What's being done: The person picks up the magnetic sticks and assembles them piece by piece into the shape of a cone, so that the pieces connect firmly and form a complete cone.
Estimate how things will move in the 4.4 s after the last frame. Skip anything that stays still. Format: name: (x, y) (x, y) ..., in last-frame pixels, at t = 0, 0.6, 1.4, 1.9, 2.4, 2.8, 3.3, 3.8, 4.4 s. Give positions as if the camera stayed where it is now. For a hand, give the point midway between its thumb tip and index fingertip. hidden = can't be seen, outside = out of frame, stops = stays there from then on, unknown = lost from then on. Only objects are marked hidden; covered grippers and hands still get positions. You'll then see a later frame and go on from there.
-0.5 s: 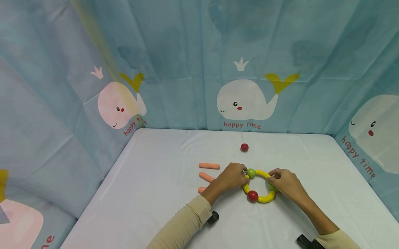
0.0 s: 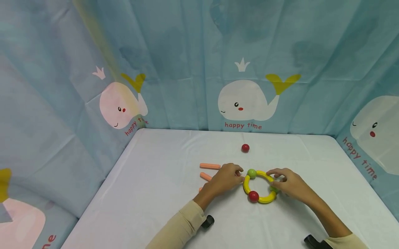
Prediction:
yellow magnetic ring with red and green balls: (260, 187) (259, 187) (252, 187) stops
orange magnetic stick: (201, 190) (208, 187) (216, 185) (222, 176) (230, 169) (245, 164) (255, 163) (257, 166) (257, 166)
left hand: (241, 178) (222, 188) (213, 189) (220, 180) (230, 174) (244, 169) (254, 168) stops
right hand: (266, 182) (267, 189) (262, 197) (262, 194) (260, 196) stops

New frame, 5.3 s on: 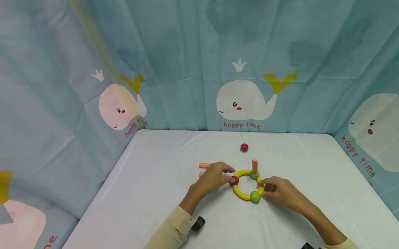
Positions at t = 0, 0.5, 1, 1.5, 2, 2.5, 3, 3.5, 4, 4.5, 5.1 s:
orange magnetic stick: (201, 175) (212, 181) (210, 179) (216, 172) (229, 165) (237, 165) stops
orange magnetic stick: (205, 165) (205, 165) (205, 165) (205, 165) (205, 165) (205, 165) (205, 165) (205, 165) (210, 166) (212, 167) (215, 165)
left hand: (231, 178) (212, 184) (205, 182) (213, 175) (227, 169) (235, 168) (236, 170) (226, 168) (209, 167) (206, 170) (210, 169)

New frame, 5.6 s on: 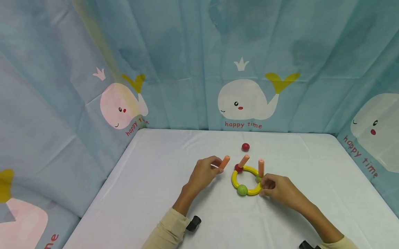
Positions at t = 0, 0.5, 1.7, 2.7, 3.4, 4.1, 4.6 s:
orange magnetic stick: (261, 168) (261, 168) (262, 175) (256, 179) (255, 178) (258, 180) (258, 180)
orange magnetic stick: (224, 163) (235, 173) stops
left hand: (220, 169) (232, 178) (235, 180) (234, 177) (235, 177) (237, 170) (238, 145)
right hand: (258, 192) (259, 179) (255, 188) (248, 192) stops

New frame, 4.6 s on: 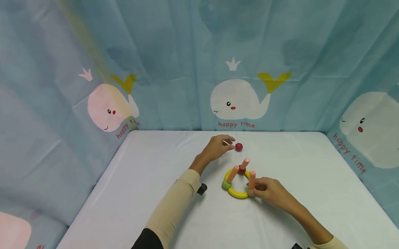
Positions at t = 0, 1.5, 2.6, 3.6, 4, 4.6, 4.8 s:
red magnetic ball: (239, 147) (240, 148) (246, 158) (243, 160) (240, 160) (239, 163) (237, 162)
left hand: (232, 145) (239, 148) (245, 159) (242, 161) (239, 161) (237, 164) (236, 164)

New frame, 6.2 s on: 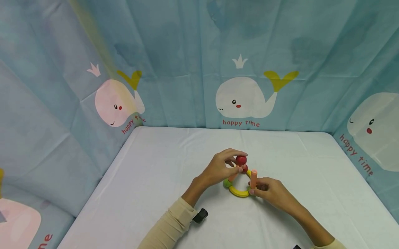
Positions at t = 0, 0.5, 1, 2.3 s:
left hand: (242, 163) (241, 162) (239, 163) (229, 180)

